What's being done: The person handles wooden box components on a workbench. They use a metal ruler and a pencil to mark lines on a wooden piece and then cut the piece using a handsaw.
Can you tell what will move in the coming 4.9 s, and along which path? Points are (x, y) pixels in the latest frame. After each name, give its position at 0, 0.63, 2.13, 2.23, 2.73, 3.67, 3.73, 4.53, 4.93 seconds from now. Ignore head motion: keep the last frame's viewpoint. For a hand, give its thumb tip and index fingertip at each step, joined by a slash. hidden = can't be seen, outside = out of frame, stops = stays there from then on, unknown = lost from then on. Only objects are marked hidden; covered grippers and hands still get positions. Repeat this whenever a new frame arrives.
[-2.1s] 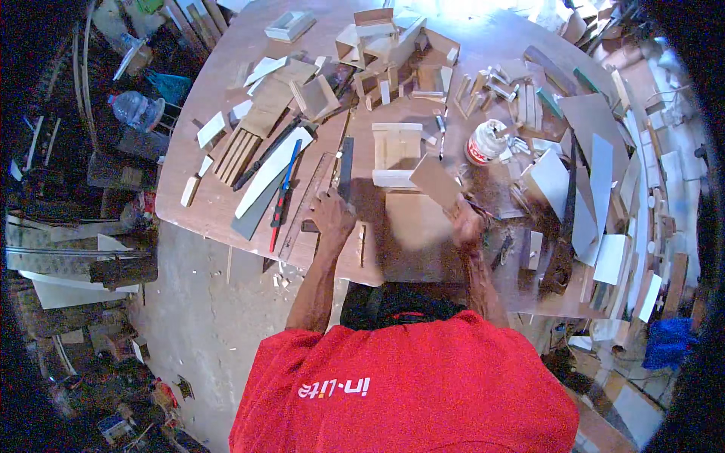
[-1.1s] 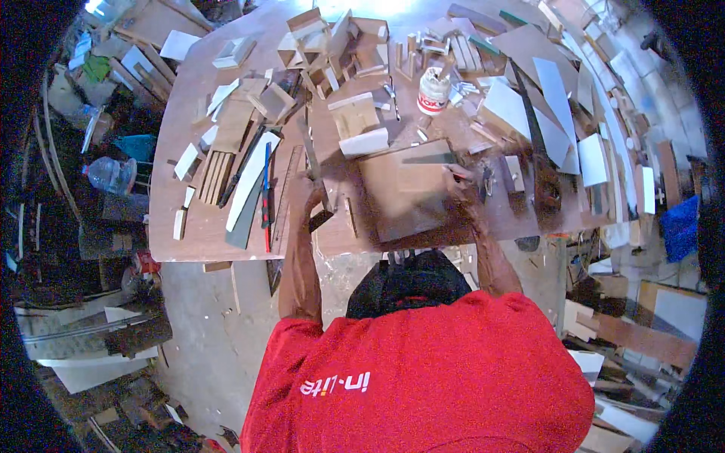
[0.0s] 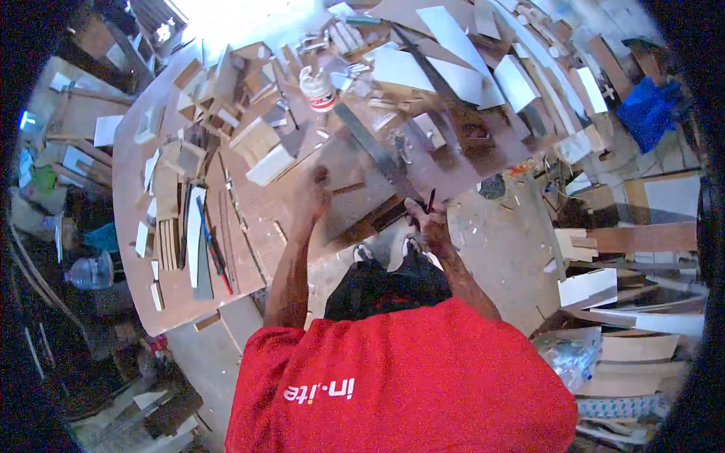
small brown plywood panel: (342, 171) (332, 163) (346, 164) (330, 173) (338, 168) (377, 137) (385, 140) (416, 132) (417, 133)
metal try square with dark handle: (376, 156) (420, 168) (408, 156) (393, 160) (408, 163) (376, 100) (374, 107) (365, 120) (365, 123)
red and black pencil: (431, 204) (463, 202) (454, 196) (440, 198) (448, 200) (461, 140) (462, 141) (476, 144) (482, 145)
left hand: (332, 187)/(328, 172) (330, 177)/(315, 159) (329, 173)/(321, 167) (325, 170)/(321, 167) (335, 182)/(330, 158) (372, 141)/(373, 122) (381, 140)/(379, 126) (413, 132)/(408, 145) (416, 133)/(412, 140)
right hand: (402, 202)/(403, 208) (446, 204)/(441, 205) (428, 200)/(430, 210) (425, 201)/(428, 209) (432, 202)/(435, 207) (434, 138)/(432, 136) (430, 141)/(430, 141) (442, 141)/(441, 143) (447, 140)/(445, 144)

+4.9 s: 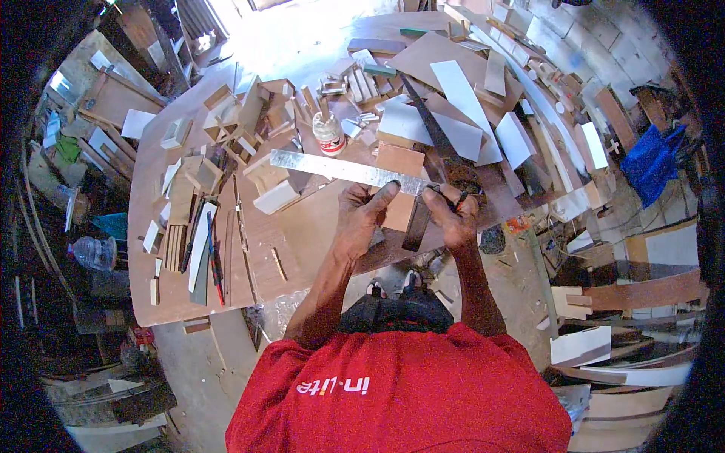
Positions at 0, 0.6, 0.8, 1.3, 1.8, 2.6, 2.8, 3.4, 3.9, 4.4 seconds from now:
small brown plywood panel: (398, 187) (368, 191) (351, 197) (345, 198) (349, 195) (355, 195) (353, 196) (364, 204) stops
metal try square with dark handle: (356, 173) (322, 186) (304, 196) (299, 196) (298, 190) (304, 190) stops
red and black pencil: (459, 202) (440, 192) (423, 192) (418, 193) (417, 184) (422, 182) (417, 184) (402, 191) (395, 191) (391, 188)
left hand: (396, 187)/(394, 193) (372, 193)/(361, 214) (355, 195)/(346, 218) (347, 195)/(345, 213) (347, 190)/(340, 219) (354, 189)/(348, 213) (353, 190)/(347, 212) (362, 197)/(364, 204) (361, 199)/(365, 201) (360, 196)/(364, 199)
right hand: (426, 194)/(425, 198) (402, 189)/(402, 189) (387, 192)/(390, 197) (378, 189)/(383, 197) (381, 180)/(391, 186) (385, 180)/(398, 193) (427, 163)/(415, 176) (382, 181)/(378, 182) (371, 184)/(372, 186) (370, 182)/(370, 181)

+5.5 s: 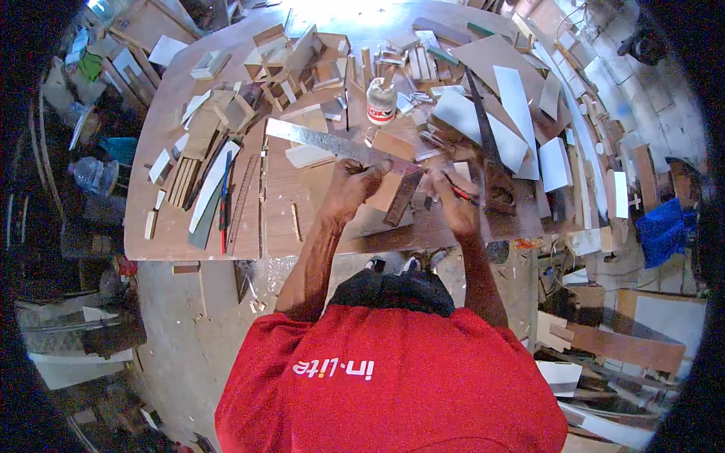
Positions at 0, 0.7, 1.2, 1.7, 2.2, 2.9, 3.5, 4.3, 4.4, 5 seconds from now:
small brown plywood panel: (389, 170) (310, 217) (261, 223) (267, 213) (308, 196) (352, 132) (346, 139) stops
metal try square with dark handle: (348, 149) (289, 195) (294, 191) (291, 180) (282, 177) stops
red and black pencil: (457, 189) (340, 209) (325, 208) (328, 197) (332, 184) (305, 209) stops
left hand: (388, 165)/(379, 177) (308, 209)/(310, 212) (262, 225)/(266, 215) (265, 219)/(268, 208) (304, 184)/(307, 179) (346, 202)/(332, 181) (352, 211)/(337, 188) (355, 213)/(341, 194) stops
right hand: (439, 174)/(434, 171) (329, 218)/(331, 226) (313, 214)/(319, 221) (309, 215)/(315, 220) (318, 188)/(319, 187) (363, 133)/(365, 131) (356, 136)/(358, 133) (357, 142)/(357, 141) stops

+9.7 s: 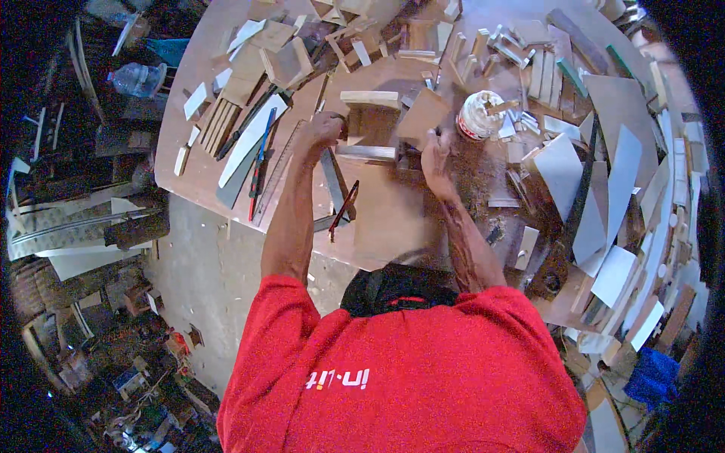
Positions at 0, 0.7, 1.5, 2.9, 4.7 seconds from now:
small brown plywood panel: (423, 119) (410, 117) (480, 210) (479, 213) hidden
open wooden box frame: (368, 126) (353, 125) (418, 198) (402, 207) (402, 207)
left hand: (335, 121)/(340, 128) (326, 125)/(335, 120) (393, 181)/(395, 171) (385, 233)/(360, 224) (388, 229)/(361, 221)
right hand: (429, 148)/(434, 133) (413, 157)/(420, 142) (477, 223)/(468, 225) (484, 230)/(475, 222) unknown

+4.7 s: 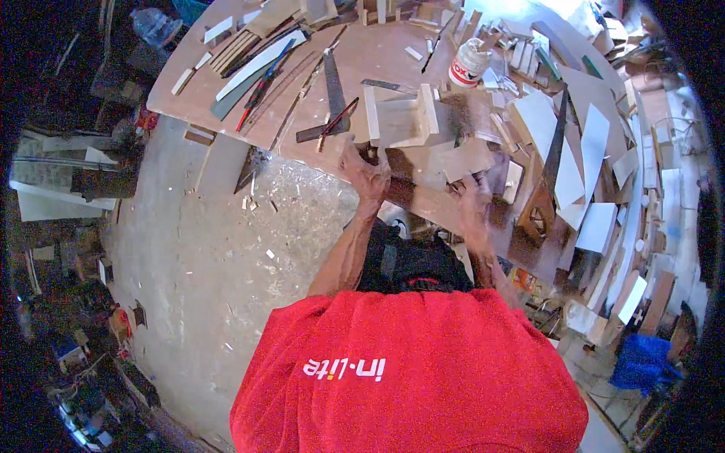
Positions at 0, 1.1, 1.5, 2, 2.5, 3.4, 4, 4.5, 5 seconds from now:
small brown plywood panel: hidden (431, 173) (421, 173) (413, 164) stops
left hand: (380, 149)/(355, 135) (390, 169)/(403, 178) (396, 181)/(392, 173) (391, 185)/(387, 168) (388, 181)/(386, 168) (383, 168)/(384, 169) (385, 166)/(389, 167) (389, 168)/(394, 172) (390, 169)/(394, 172)

